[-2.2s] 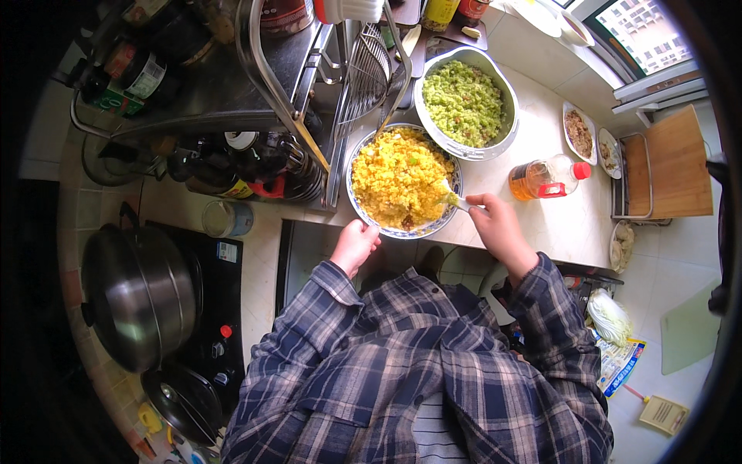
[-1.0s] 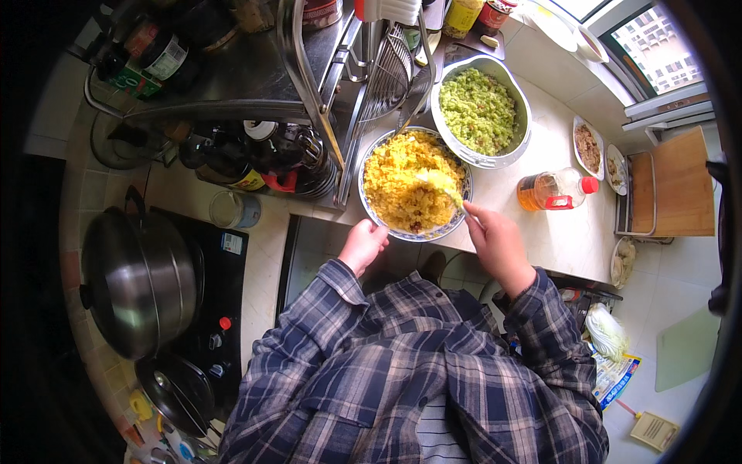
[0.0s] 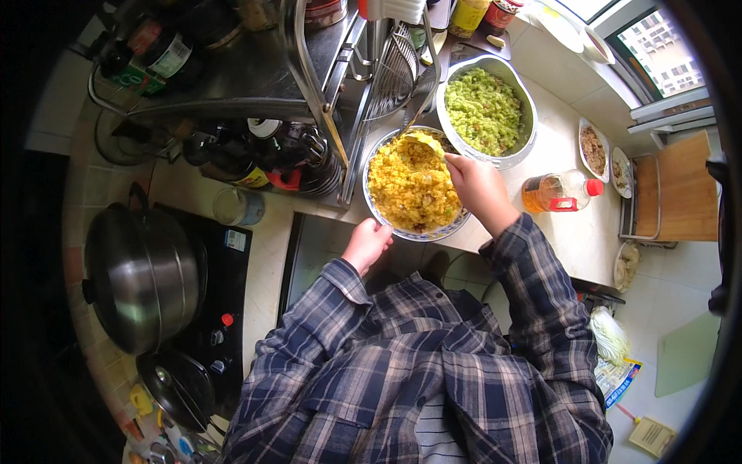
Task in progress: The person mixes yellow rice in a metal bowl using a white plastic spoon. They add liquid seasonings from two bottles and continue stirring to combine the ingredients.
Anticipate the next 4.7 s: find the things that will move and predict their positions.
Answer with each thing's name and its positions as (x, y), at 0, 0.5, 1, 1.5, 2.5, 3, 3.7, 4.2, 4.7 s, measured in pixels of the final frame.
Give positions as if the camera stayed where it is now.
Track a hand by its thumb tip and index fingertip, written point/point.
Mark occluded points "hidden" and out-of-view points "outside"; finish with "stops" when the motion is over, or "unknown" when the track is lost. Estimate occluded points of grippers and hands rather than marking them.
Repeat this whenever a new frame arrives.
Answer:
white plastic spoon: (431, 145) (445, 188) (433, 207) (429, 172) (442, 155) (460, 171) (444, 197) (449, 190) (467, 188)
right hand: (449, 167)/(448, 160) (475, 212)/(459, 195) (452, 225)/(446, 211) (446, 191)/(443, 189) (459, 178)/(456, 168) (474, 198)/(472, 188) (466, 227)/(461, 218) (468, 215)/(464, 206) (477, 221)/(476, 209)

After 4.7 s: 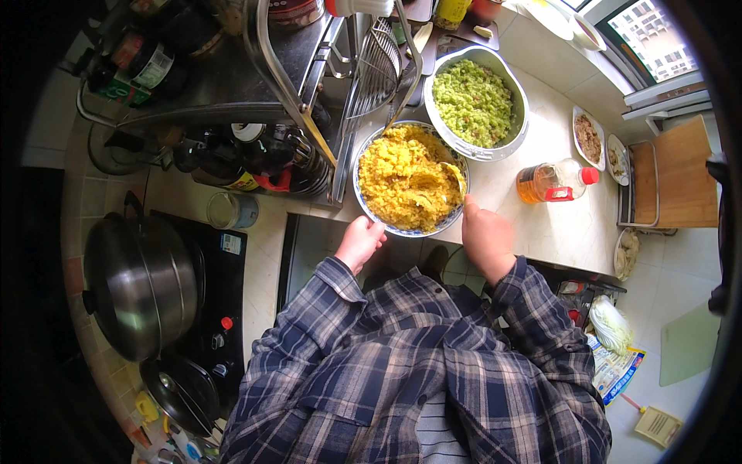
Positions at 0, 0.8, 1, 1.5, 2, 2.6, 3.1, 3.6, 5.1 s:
white plastic spoon: (459, 181) (446, 177) (444, 198) (430, 216) (434, 213) (439, 200) (441, 166) (450, 182) (429, 197)
right hand: (471, 214)/(470, 202) (471, 210)/(464, 194) (475, 229)/(465, 212) (453, 234)/(440, 220) (470, 226)/(459, 214) (471, 203)/(467, 200) (468, 188)/(469, 181) (469, 204)/(470, 200) (460, 211)/(457, 204)

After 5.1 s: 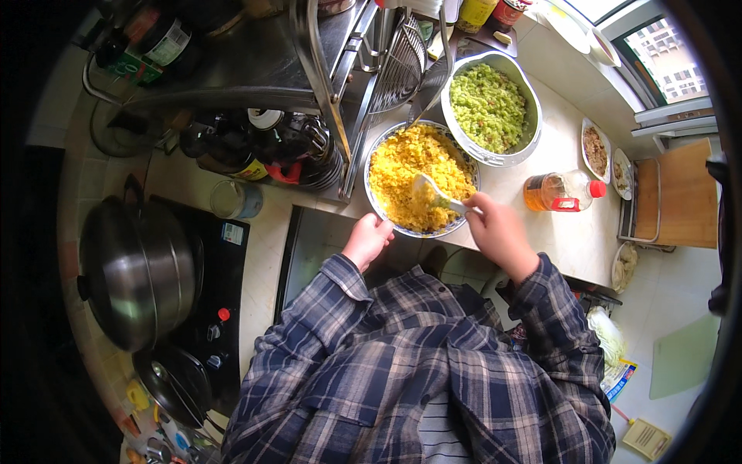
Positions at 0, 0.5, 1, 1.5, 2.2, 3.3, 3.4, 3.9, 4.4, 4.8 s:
white plastic spoon: (439, 198) (433, 197) (425, 202) (476, 198) (490, 188) (485, 206) (487, 208) (449, 207) (441, 170) (460, 191)
right hand: (470, 214)/(467, 208) (467, 212)/(463, 206) (450, 212)/(449, 208) (501, 215)/(502, 211) (517, 207)/(516, 200) (508, 218)/(509, 212) (509, 223)/(510, 217) (468, 221)/(469, 221) (459, 185)/(459, 186) (484, 208)/(483, 203)

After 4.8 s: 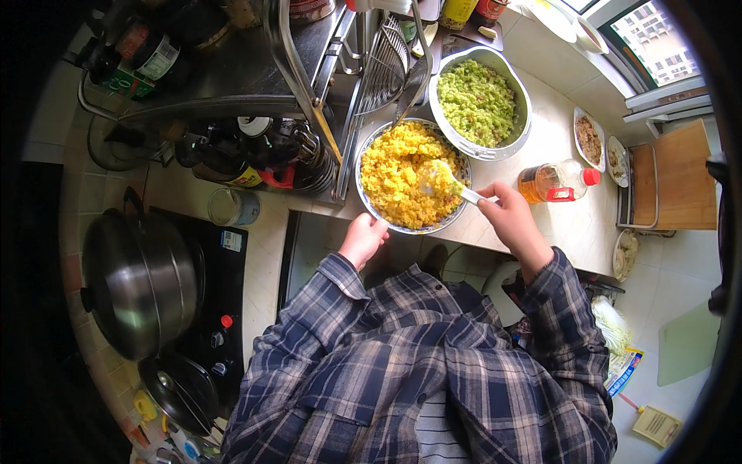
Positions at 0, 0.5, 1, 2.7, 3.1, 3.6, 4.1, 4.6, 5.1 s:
white plastic spoon: (453, 187) (450, 187) (450, 218) (451, 197) (453, 200) stops
small clear oil bottle with red handle: (555, 182) (555, 182) (555, 182) (555, 182) (555, 182) (557, 188) (562, 196) (550, 251) (548, 261)
small red bottle cap: (594, 176) (594, 176) (594, 176) (594, 176) (594, 176) (594, 177) (588, 167) (573, 269) (570, 286)
right hand: (477, 203)/(477, 197) (479, 204)/(479, 197) (478, 229)/(477, 224) (469, 205)/(470, 204) (469, 214)/(476, 207) (548, 203)/(560, 197) (553, 190)/(550, 190) (537, 244)/(537, 238) (534, 251)/(535, 243)

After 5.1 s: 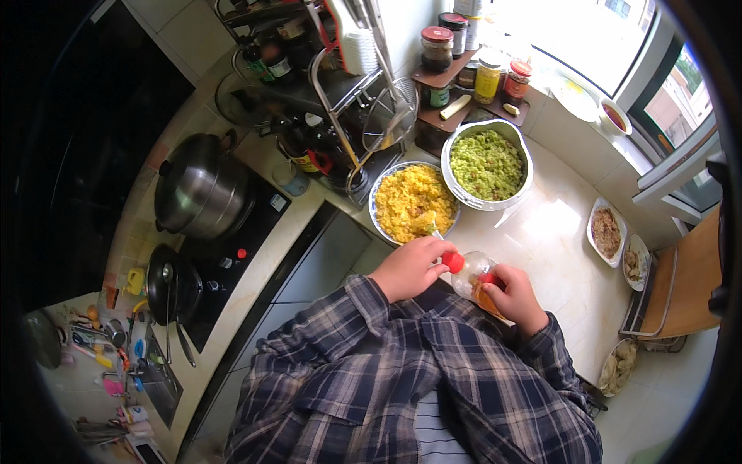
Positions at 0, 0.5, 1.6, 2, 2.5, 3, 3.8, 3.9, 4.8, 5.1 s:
small clear oil bottle with red handle: (479, 281) (451, 271) (433, 254) (458, 244) (461, 238) (465, 232) (458, 234) (451, 231) (402, 247) (382, 250)
small red bottle cap: (452, 261) (407, 238) (381, 197) (364, 206) (361, 206) (362, 204) (388, 181) (399, 177) (312, 182) (312, 193)
left hand: (447, 269)/(453, 251) (427, 256)/(432, 237) (406, 214)/(399, 217) (383, 220)/(378, 221) (382, 222)/(376, 222) (383, 221)/(376, 221) (410, 197)/(410, 196) (418, 194)/(419, 191) (361, 211)/(373, 201) (343, 231)/(349, 226)
right hand: (484, 287)/(489, 282) (463, 283)/(469, 278) (444, 264)/(454, 264) (468, 249)/(478, 251) unknown

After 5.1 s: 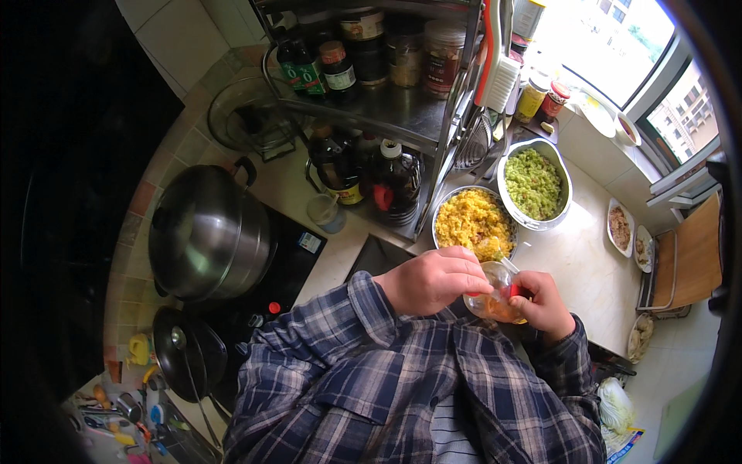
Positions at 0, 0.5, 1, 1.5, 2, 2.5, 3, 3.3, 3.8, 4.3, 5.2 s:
small clear oil bottle with red handle: (495, 296) (508, 310) (567, 263) (576, 250) stops
small red bottle cap: (500, 273) (497, 293) (595, 236) (606, 241) stops
large dark bottle with red handle: (397, 186) (397, 186) (397, 186) (397, 186) (390, 183) (375, 215) (457, 285) (538, 297) (547, 293) (546, 287) (539, 282)
left hand: (470, 289)/(489, 286) (483, 299)/(505, 284) (367, 241)/(369, 232) (348, 280)/(345, 270) (320, 299)/(319, 293) (319, 304)/(320, 299) (347, 314)/(348, 309) (367, 312)/(368, 307) (364, 306)/(363, 301) (361, 305)/(361, 299) (362, 297)/(362, 292)
right hand: (507, 302)/(510, 294) (518, 313)/(521, 310) (577, 268)/(573, 261) (533, 267)/(532, 248) (382, 202)/(387, 193) (406, 206)/(395, 215) (503, 290)/(479, 282) (561, 288)/(555, 299) (560, 276)/(556, 287) (555, 262)/(552, 273) (564, 259)/(556, 270)

